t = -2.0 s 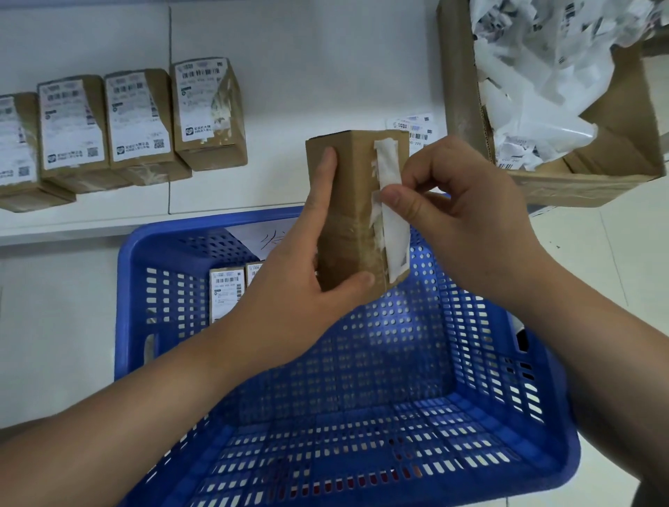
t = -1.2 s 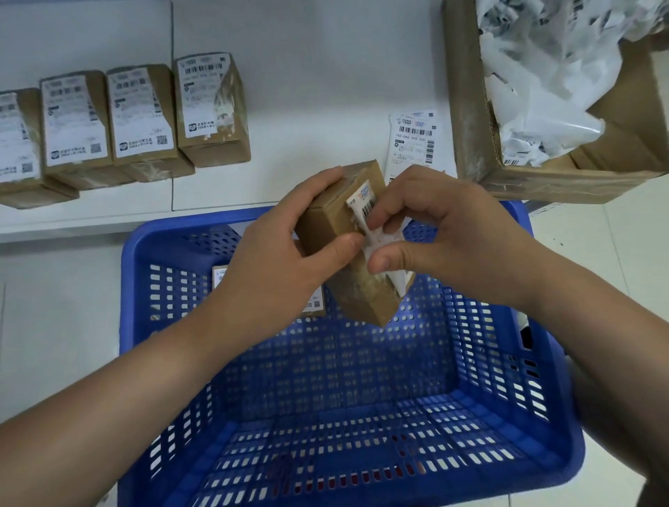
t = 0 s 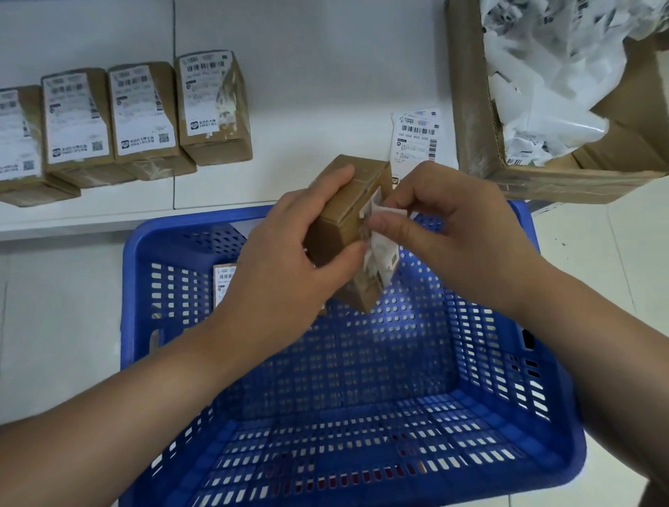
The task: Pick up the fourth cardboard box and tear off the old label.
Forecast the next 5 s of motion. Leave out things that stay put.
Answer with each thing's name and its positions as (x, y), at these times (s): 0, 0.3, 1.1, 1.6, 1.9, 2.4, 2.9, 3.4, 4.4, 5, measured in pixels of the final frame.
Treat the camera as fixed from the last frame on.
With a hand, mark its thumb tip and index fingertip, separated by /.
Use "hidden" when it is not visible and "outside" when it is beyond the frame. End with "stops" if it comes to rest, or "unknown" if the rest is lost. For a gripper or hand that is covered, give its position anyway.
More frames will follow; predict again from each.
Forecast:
small brown cardboard box with label residue: (350, 228) (341, 210) (327, 196) (334, 203) (340, 214) (334, 204) (343, 191) (346, 212) (345, 203) (335, 191)
old torn white shipping label: (383, 238) (381, 221) (388, 207) (390, 214) (382, 233) (387, 236) (389, 231) (390, 234) (392, 245) (368, 240)
left hand: (361, 241)/(343, 159) (336, 200)/(318, 134) (322, 194)/(310, 123) (335, 201)/(319, 133) (348, 211)/(330, 142) (338, 204)/(318, 133) (345, 210)/(319, 131) (346, 212)/(326, 145) (342, 206)/(321, 139) (349, 208)/(280, 106)
right hand: (371, 217)/(386, 218) (391, 191)/(410, 204) (410, 188)/(429, 215) (421, 190)/(425, 196) (404, 219)/(391, 213) (385, 245)/(382, 223) (386, 223)/(392, 214) (396, 231)/(420, 244) (381, 235)/(393, 235) (358, 212)/(372, 228)

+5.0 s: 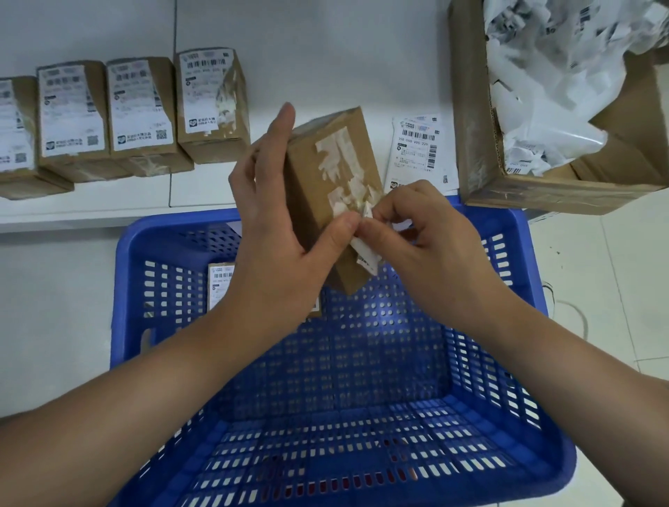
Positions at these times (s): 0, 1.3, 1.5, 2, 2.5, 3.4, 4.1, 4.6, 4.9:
small brown cardboard box with label residue: (334, 195) (318, 195) (316, 192) (321, 181) (341, 198) (327, 197) (324, 194) (327, 192) (331, 193)
old torn white shipping label: (367, 246) (367, 239) (367, 239) (363, 239) (369, 256) (371, 253) (362, 254) (360, 254) (367, 262)
left hand: (348, 213)/(282, 108) (323, 188)/(269, 91) (323, 190)/(268, 91) (329, 200)/(270, 99) (352, 215)/(321, 106) (337, 203)/(295, 103) (335, 206)/(285, 102) (338, 206)/(288, 100) (343, 210)/(299, 100)
right hand: (358, 217)/(371, 234) (383, 226)/(378, 217) (383, 220)/(368, 225) (356, 231)/(366, 238) (369, 262)/(382, 261) (373, 258)/(373, 241) (359, 253)/(372, 260) (364, 246)/(363, 254) (366, 250)/(380, 264)

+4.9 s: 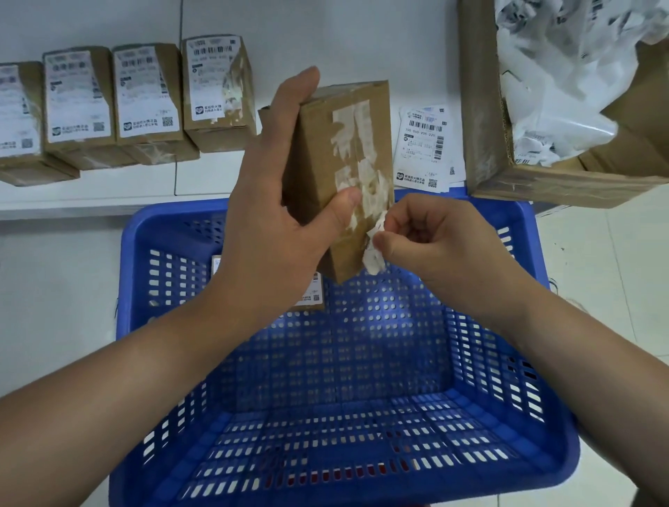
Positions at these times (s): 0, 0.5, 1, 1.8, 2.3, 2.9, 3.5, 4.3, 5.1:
small brown cardboard box with label residue: (341, 176) (348, 170) (368, 182) (397, 207) (397, 256) (382, 215) (366, 206) (319, 188) (315, 113)
old torn white shipping label: (374, 249) (420, 256) (433, 299) (451, 248) (533, 178) (548, 123) (530, 117) hidden hidden
left hand: (352, 194)/(311, 79) (348, 175)/(293, 57) (369, 182)/(311, 51) (408, 212)/(391, 76) (404, 259)/(408, 150) (384, 211)/(346, 87) (365, 198)/(318, 77) (309, 154)/(264, 71) (298, 78)/(288, 70)
right hand: (374, 237)/(388, 250) (428, 260)/(446, 267) (441, 305)/(455, 310) (457, 260)/(468, 270) (555, 179)/(559, 186) (571, 100)/(564, 100) (558, 117)/(537, 104) (449, 218)/(432, 203) (428, 207)/(420, 171)

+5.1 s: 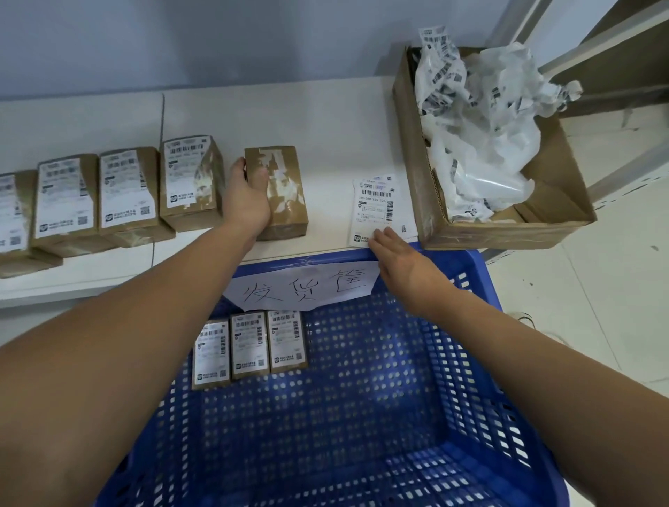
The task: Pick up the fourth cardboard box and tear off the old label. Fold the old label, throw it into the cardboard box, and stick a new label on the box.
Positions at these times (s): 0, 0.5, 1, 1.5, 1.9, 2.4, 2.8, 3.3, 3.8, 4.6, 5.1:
new printed shipping label: (372, 213) (374, 236) (383, 231) (384, 237) (361, 260) (216, 396) (240, 349) (230, 314) (208, 319) (212, 324) (222, 308)
left hand: (259, 166)/(251, 158) (350, 230)/(350, 222) (349, 257)/(352, 280) (350, 258)/(356, 264) (342, 260)/(355, 265) (302, 354)/(314, 354) (291, 325)/(306, 331) (278, 315)/(305, 301) (282, 321)/(304, 308) (290, 326)/(312, 315) (296, 318)/(309, 320)
right hand: (385, 262)/(374, 231) (388, 273)/(367, 261) (390, 272)/(377, 267) (386, 271)/(382, 266) (363, 271)/(363, 263) (329, 350)/(329, 336) (323, 335)/(325, 327) (314, 320)/(318, 303) (314, 315)/(319, 297) (318, 318)/(326, 296) (317, 322)/(321, 308)

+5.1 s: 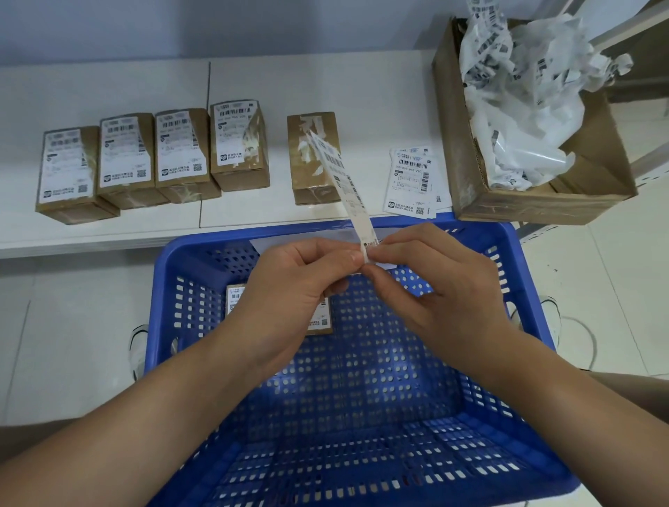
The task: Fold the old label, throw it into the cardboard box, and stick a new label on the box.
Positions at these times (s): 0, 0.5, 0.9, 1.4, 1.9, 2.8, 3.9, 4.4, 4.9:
new printed shipping label: (344, 190) (347, 190) (349, 184) (356, 184) (359, 185) (369, 198) (363, 195) (364, 198) (361, 203)
left hand: (353, 257)/(365, 258) (358, 258)/(369, 257) (358, 258)/(371, 259) (355, 254)/(368, 253) (364, 257)/(372, 254) (370, 257)/(378, 259) (361, 252)/(368, 236) (359, 251)/(369, 237) (367, 255)/(370, 237)
right hand: (375, 257)/(377, 248) (382, 258)/(378, 251) (379, 264)/(381, 255) (376, 262)/(377, 250) (377, 260)/(381, 247) (404, 258)/(399, 257) (374, 256)/(375, 242) (375, 257)/(376, 247) (381, 252)/(376, 249)

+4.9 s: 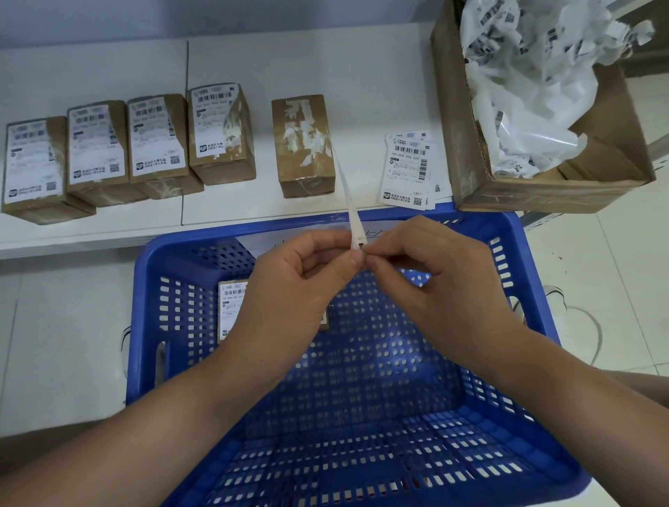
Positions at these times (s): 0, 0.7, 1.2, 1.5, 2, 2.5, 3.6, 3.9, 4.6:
new printed shipping label: (349, 199) (349, 200) (349, 178) (346, 173) (367, 130) (413, 127) (423, 173) (364, 217) (346, 225)
blank white label backing sheet: hidden (376, 238) (417, 198) (450, 192) (551, 118) (502, 143) (465, 165) (450, 170) (450, 170)
left hand: (356, 257)/(360, 237) (336, 241)/(345, 228) (317, 208)/(325, 194) (302, 198)/(314, 187) (316, 168)/(324, 151) (385, 155)/(394, 144) (394, 182)/(402, 194) (367, 235)/(373, 224) (341, 243)/(349, 225)
right hand: (372, 254)/(366, 250) (399, 236)/(397, 234) (477, 192)/(467, 200) (541, 174)/(532, 181) outside (579, 149)/(584, 154) (493, 196)/(494, 205) (392, 270)/(394, 278) (390, 226)/(383, 192)

